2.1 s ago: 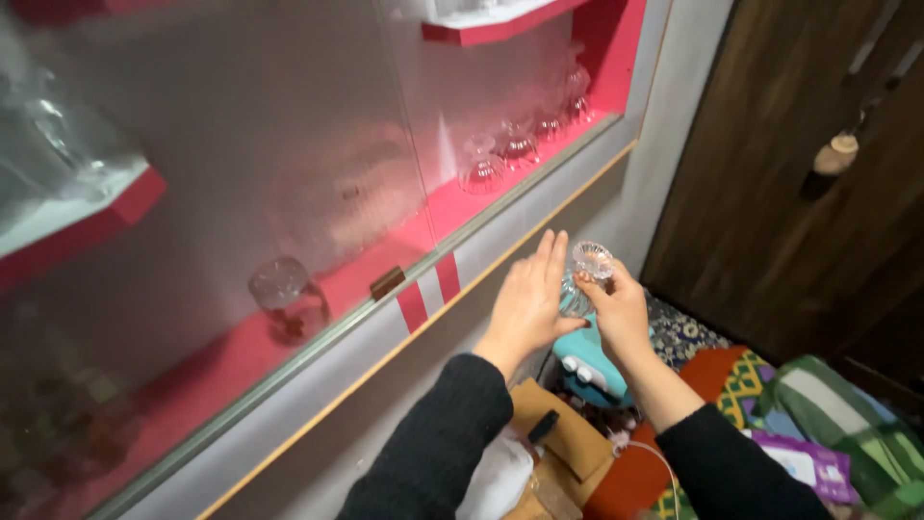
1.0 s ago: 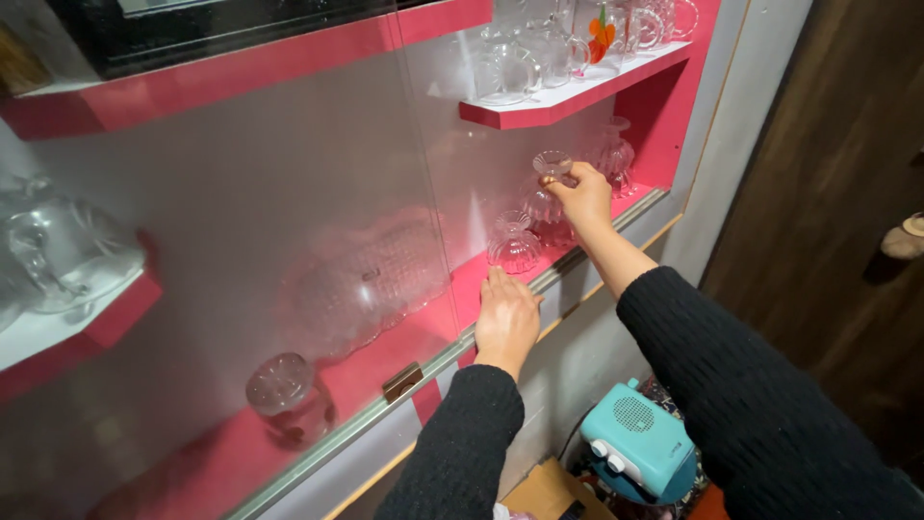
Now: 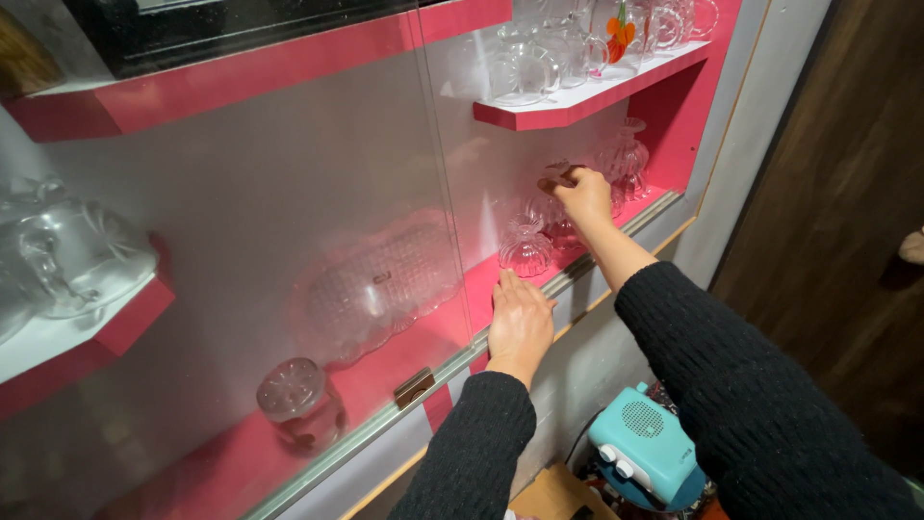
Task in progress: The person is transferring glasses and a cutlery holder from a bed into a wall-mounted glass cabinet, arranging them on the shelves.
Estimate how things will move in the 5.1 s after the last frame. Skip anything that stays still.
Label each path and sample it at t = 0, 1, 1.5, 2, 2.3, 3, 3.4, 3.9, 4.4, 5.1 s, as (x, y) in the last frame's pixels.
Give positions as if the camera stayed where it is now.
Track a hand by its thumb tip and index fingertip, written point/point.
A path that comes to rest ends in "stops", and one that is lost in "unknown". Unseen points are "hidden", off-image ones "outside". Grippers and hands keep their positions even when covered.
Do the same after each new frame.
left hand: (553, 301)/(524, 283) (556, 301)/(526, 282) (555, 302)/(525, 283) (558, 302)/(528, 283) (559, 307)/(530, 285) outside outside outside outside outside
right hand: (535, 183)/(548, 176) (528, 180)/(548, 172) (531, 185)/(554, 175) (583, 220)/(607, 197) (630, 319)/(654, 299) outside outside outside outside outside

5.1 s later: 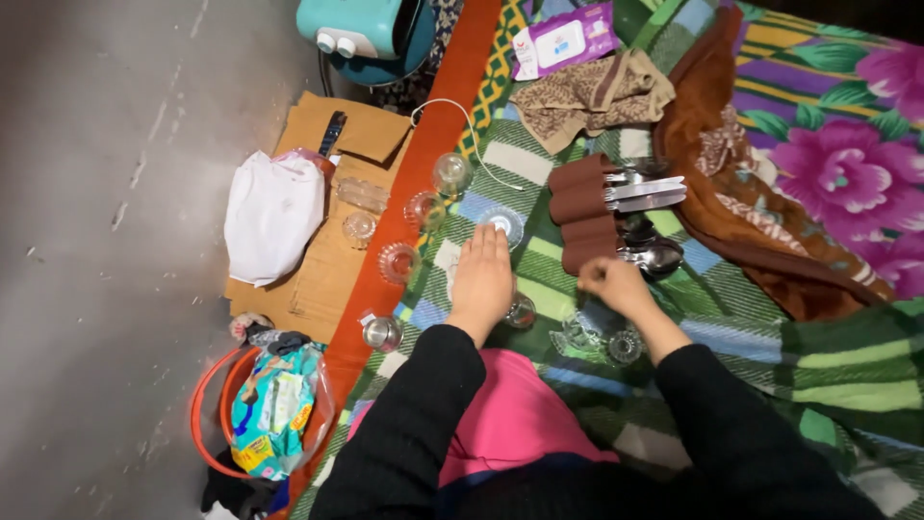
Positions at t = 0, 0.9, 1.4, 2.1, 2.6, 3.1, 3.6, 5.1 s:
ribbed footed glass dessert bowl: (580, 334) (591, 299) (524, 234) outside outside outside outside (555, 265)
left hand: (508, 274)/(499, 231) (534, 315)/(506, 272) (484, 214)/(500, 222) outside outside outside (107, 59)/outside (429, 223)/(415, 185)
right hand: (579, 284)/(582, 275) (600, 287)/(595, 280) (553, 201)/(553, 192) outside outside outside (63, 64)/outside (548, 280)/(568, 259)

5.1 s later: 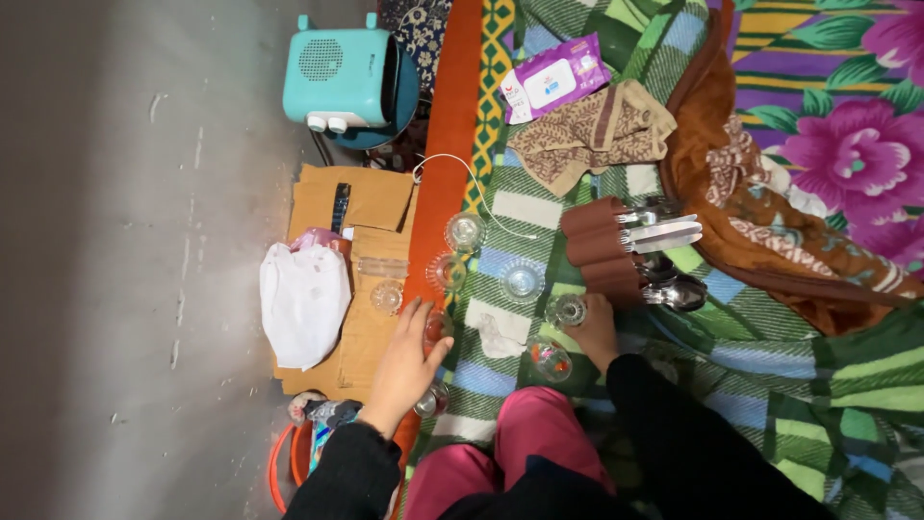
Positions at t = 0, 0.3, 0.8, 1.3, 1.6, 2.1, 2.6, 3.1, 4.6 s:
brown cutlery holder with cutlery: (614, 251) (614, 251) (612, 255) (613, 259) (618, 259) (624, 245) (487, 213) (252, 186) outside
left hand: (451, 341)/(431, 302) (470, 337)/(451, 296) (468, 341)/(451, 304) (458, 337)/(439, 300) (448, 337)/(429, 300) (410, 342)/(387, 300) (225, 387)/(176, 333) outside outside
right hand: (562, 326)/(577, 302) (574, 318)/(597, 306) (623, 311)/(622, 284) (633, 293)/(624, 286) (623, 303)/(638, 293) (639, 268)/(689, 273) (527, 217)/(586, 198) (304, 189)/(383, 136) outside

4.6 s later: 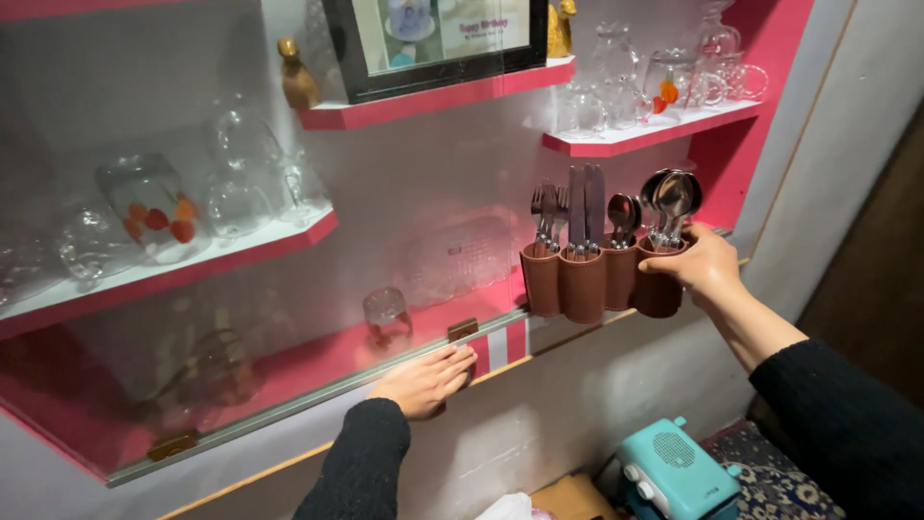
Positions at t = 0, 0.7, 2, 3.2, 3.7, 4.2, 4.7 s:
brown cutlery holder with cutlery: (601, 272) (575, 248) (524, 246) (480, 268) stops
left hand: (446, 394)/(465, 370) (452, 391)/(473, 366) (450, 389)/(472, 365) (451, 385)/(473, 366) (452, 388)/(474, 366) (452, 391)/(475, 367) (462, 384)/(482, 366)
right hand: (638, 266)/(668, 236) (613, 238)/(636, 209) (560, 237)/(582, 204) (525, 258)/(537, 224) (516, 263)/(526, 233) (513, 265)/(523, 235) (577, 296)/(586, 268)

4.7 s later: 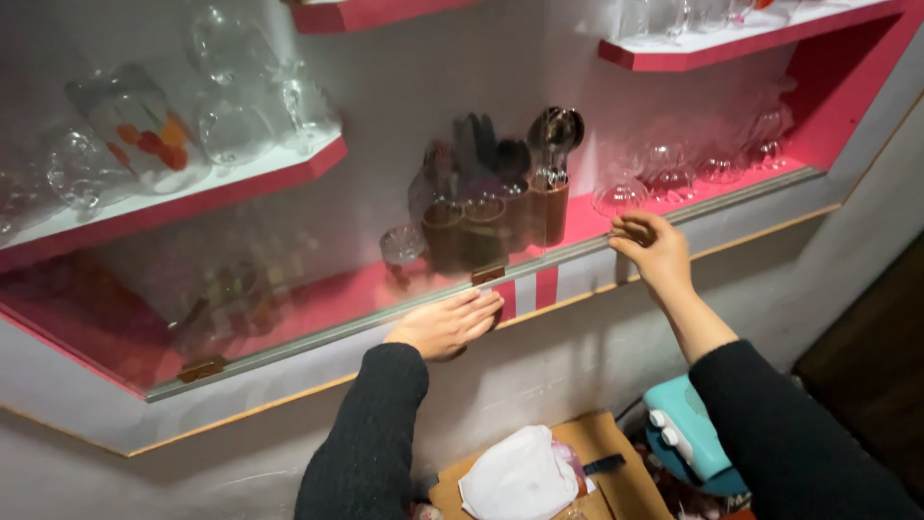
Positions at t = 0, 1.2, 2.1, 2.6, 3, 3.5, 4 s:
glass tumbler with red-orange fruit print: hidden outside outside outside outside outside (724, 475)
left hand: (471, 331)/(493, 315) outside outside outside outside outside (732, 496)/(716, 464)
right hand: (606, 244)/(622, 212) outside outside outside outside outside outside/(762, 483)

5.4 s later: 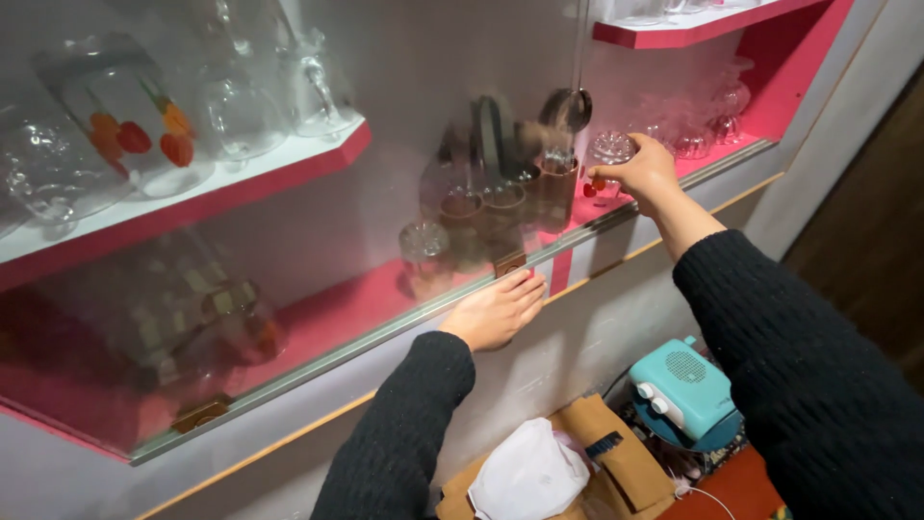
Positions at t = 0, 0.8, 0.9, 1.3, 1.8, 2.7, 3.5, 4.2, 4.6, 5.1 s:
left hand: (521, 314)/(544, 297) (518, 320)/(545, 300) (519, 321)/(546, 301) (526, 322)/(553, 300) (523, 319)/(548, 298) (555, 424)/(579, 384) outside outside outside outside
right hand: (591, 174)/(621, 140) (584, 188)/(610, 154) (585, 188)/(611, 154) (587, 184)/(611, 148) (583, 184)/(609, 144) outside outside outside outside outside

